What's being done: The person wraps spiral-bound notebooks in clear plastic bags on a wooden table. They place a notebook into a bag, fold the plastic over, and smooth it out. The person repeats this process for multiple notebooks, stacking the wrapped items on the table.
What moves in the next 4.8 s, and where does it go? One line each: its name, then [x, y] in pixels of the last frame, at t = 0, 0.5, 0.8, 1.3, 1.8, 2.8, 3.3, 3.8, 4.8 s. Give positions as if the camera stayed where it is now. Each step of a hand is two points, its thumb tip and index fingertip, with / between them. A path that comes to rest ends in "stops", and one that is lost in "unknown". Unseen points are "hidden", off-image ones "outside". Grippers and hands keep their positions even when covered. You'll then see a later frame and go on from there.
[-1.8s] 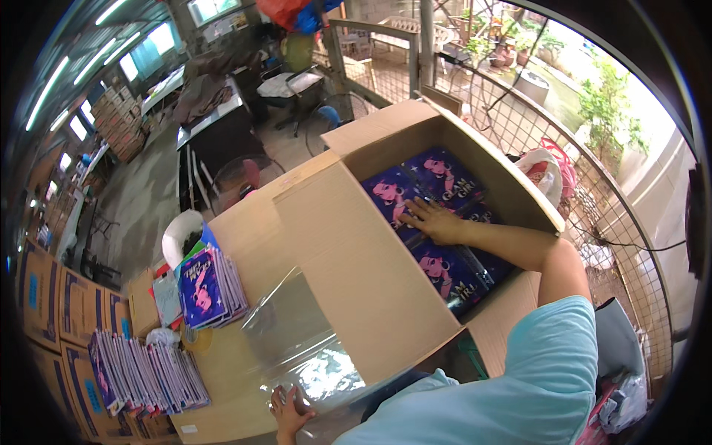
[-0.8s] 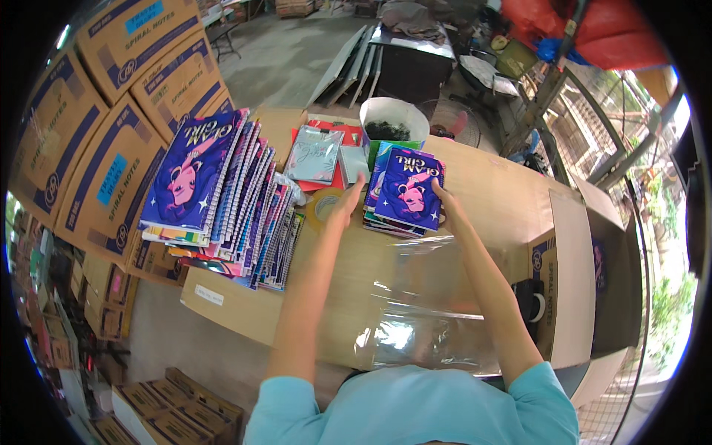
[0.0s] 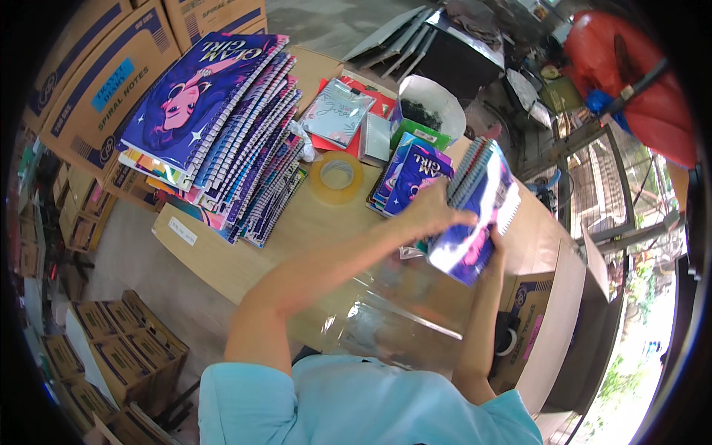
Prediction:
stack of Glam Girl spiral notebooks: [476, 211] [455, 343] [443, 327] [431, 316] [405, 336] [424, 311] stops
clear plastic wrapping sheet: [400, 311] [400, 311] [400, 311] [400, 311] [400, 311] [400, 311] [412, 314] [418, 320] [402, 303]
left hand: [474, 221]/[453, 192] [436, 363]/[446, 318] [423, 349]/[432, 290] [427, 332]/[414, 287] [380, 320]/[372, 318] [388, 346]/[388, 337] [381, 343]/[372, 343] [385, 339]/[385, 330] [407, 360]/[429, 339]
right hand: [493, 228]/[479, 220] [501, 385]/[480, 334] [435, 351]/[469, 314] [437, 326]/[452, 316] [424, 309]/[429, 310] [421, 286]/[438, 276] [382, 371]/[400, 351] [423, 373]/[427, 366] [459, 278]/[460, 275]

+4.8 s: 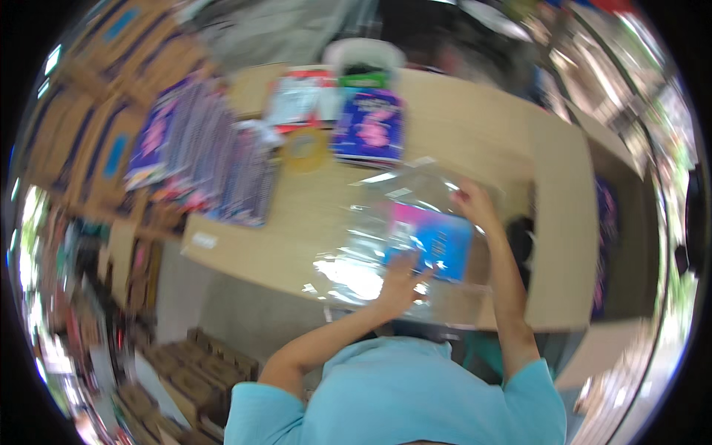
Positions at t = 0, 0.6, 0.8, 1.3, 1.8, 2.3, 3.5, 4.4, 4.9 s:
stack of Glam Girl spiral notebooks: [429, 241] [433, 225] [428, 223] [411, 222] [431, 239] [429, 249] [428, 252] stops
clear plastic wrapping sheet: [406, 239] [413, 222] [405, 222] [390, 220] [427, 220] [422, 241] [423, 252] [423, 255] [419, 252]
left hand: [425, 296]/[437, 266] [442, 272]/[448, 255] [439, 270]/[446, 255] [437, 269]/[441, 255] [440, 288]/[442, 261] [432, 286]/[427, 258] [423, 283]/[418, 256] [418, 291]/[432, 266] [401, 282]/[425, 268]
right hand: [453, 197]/[456, 195] [425, 200]/[428, 205] [408, 204]/[412, 203] [381, 206]/[385, 201] [443, 169]/[445, 165] [446, 206]/[442, 200] [420, 265]/[418, 262] [432, 294]/[435, 280] [534, 272]/[544, 267]

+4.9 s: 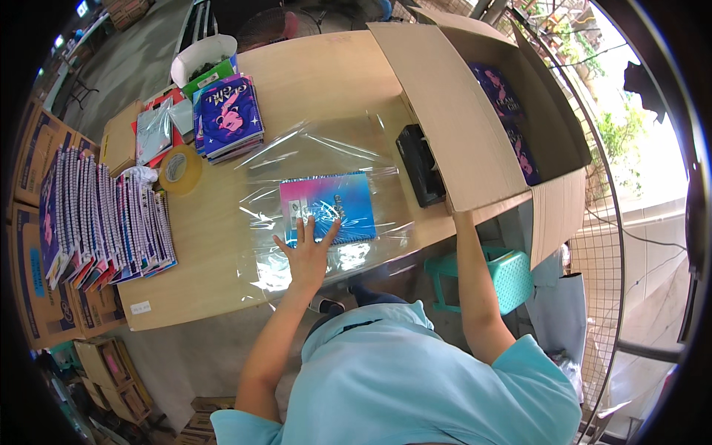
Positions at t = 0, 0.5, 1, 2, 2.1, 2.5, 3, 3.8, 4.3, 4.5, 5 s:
stack of Glam Girl spiral notebooks: [327, 209] [328, 209] [329, 208] [328, 210] [335, 210] [314, 231] [314, 241] [308, 225] [320, 225] [315, 218] [318, 225]
clear plastic wrapping sheet: [327, 211] [328, 212] [327, 211] [326, 211] [333, 211] [314, 231] [315, 243] [309, 228] [321, 227] [316, 220] [317, 228]
left hand: [322, 247]/[336, 221] [317, 246]/[339, 219] [338, 258]/[339, 225] [343, 253]/[289, 237] [341, 258]/[276, 240] [319, 252]/[263, 247] [318, 288]/[308, 243] [305, 290]/[330, 237] [309, 282]/[316, 232] [304, 282]/[311, 231] [323, 260]/[330, 218]
right hand: [448, 172]/[455, 163] [447, 204]/[444, 205] [325, 230]/[331, 219] [340, 220]/[345, 174] [349, 230]/[354, 186] [328, 268]/[332, 231] [376, 247]/[361, 231] [309, 229]/[286, 181] [298, 199]/[309, 153] [368, 158]/[377, 146] [393, 127]/[397, 123]

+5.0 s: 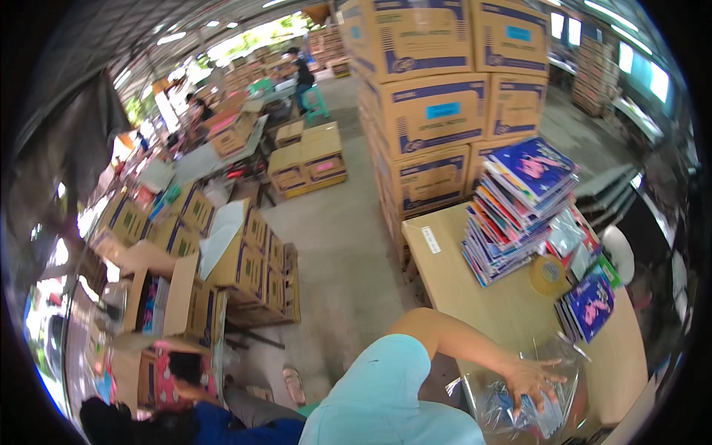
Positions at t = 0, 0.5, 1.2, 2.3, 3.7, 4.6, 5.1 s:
clear plastic wrapping sheet: [532, 407] [531, 413] [533, 410] [546, 411] [536, 414] [540, 411] [528, 408]
left hand: [509, 418]/[538, 413] [510, 418]/[537, 417] [496, 408]/[531, 408] [541, 402]/[556, 382] [529, 411]/[552, 394] [528, 410]/[552, 394] [527, 419]/[555, 398]
right hand: [583, 425]/[585, 426] outside [549, 392]/[544, 397] [542, 430]/[559, 425] outside outside [495, 414]/[488, 426]

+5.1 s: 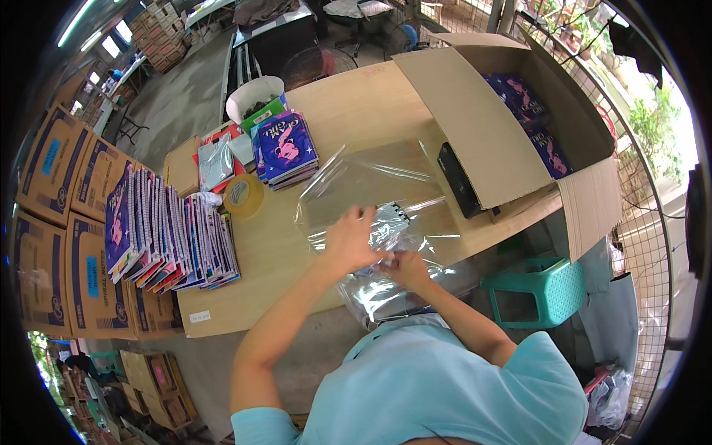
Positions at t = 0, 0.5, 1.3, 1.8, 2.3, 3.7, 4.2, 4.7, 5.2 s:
left hand: [382, 246]/[367, 208] [358, 264]/[319, 239] [333, 243]/[310, 193] [374, 246]/[324, 244] [379, 280]/[365, 240] [364, 287]/[372, 235] [361, 292]/[371, 240] unknown
right hand: [379, 269]/[394, 273] [392, 260]/[394, 214] [407, 261]/[415, 203] [390, 242]/[388, 202] [429, 225]/[409, 217] [368, 182]/[378, 180] [482, 173]/[490, 167] [486, 206]/[485, 212] [362, 231]/[368, 223]

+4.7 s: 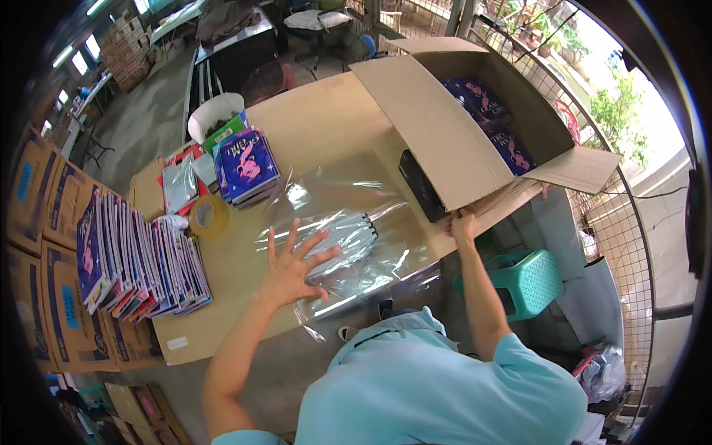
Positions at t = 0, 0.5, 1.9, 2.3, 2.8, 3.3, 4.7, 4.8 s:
right hand: [456, 209]/[455, 215] [332, 242]/[337, 235] [352, 237]/[362, 230] [355, 234]/[345, 223] [360, 260]/[349, 261] [371, 262]/[356, 252] [351, 258]/[360, 263] [361, 257]/[372, 262]

